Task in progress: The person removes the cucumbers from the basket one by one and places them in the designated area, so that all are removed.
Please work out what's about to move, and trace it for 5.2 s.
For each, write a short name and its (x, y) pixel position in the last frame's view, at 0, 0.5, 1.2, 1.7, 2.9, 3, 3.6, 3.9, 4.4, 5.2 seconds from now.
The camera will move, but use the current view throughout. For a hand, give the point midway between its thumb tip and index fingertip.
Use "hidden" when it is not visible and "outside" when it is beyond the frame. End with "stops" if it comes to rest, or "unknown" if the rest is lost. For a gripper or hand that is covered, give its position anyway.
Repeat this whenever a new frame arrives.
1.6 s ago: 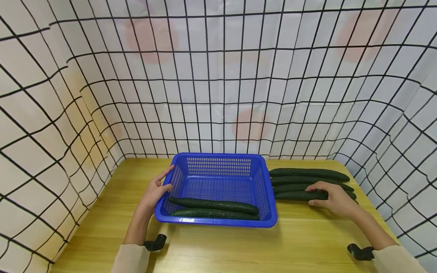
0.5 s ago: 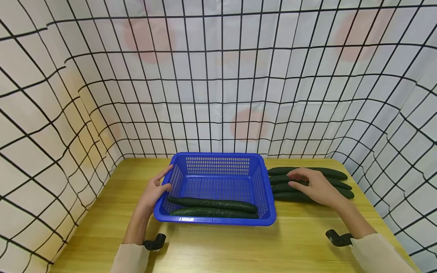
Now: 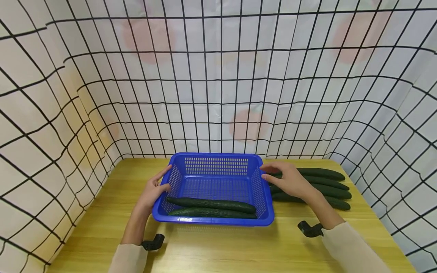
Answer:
long dark green cucumber: (212, 204) (212, 204) (212, 204) (212, 204) (212, 203) (213, 203) (212, 198) (213, 195) (214, 189) (221, 171)
right hand: (264, 173) (242, 177) (223, 186) (221, 193) (223, 205) (223, 206) (223, 197) (220, 195) (220, 190) (232, 172)

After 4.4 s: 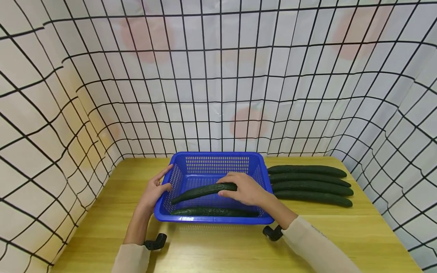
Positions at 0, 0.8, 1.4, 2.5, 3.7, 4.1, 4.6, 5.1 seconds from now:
long dark green cucumber: (214, 188) (221, 170) (249, 171) (303, 182) (320, 202) (319, 203) stops
right hand: (220, 188) (233, 171) (258, 171) (310, 182) (320, 201) (319, 203) (316, 198) (303, 188)

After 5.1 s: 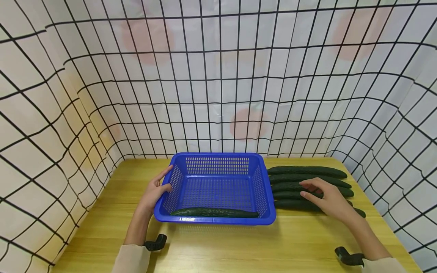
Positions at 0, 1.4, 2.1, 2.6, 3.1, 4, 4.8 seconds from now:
long dark green cucumber: (214, 212) (214, 212) (214, 212) (214, 212) (215, 212) (220, 206) (222, 188)
right hand: (303, 189) (235, 188) (221, 199) (224, 209) (226, 213) (220, 206) (223, 189)

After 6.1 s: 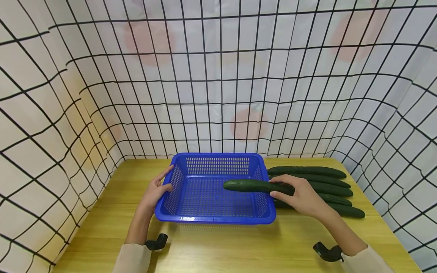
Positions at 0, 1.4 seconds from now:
long dark green cucumber: (273, 188) (321, 201)
right hand: (272, 187) (319, 200)

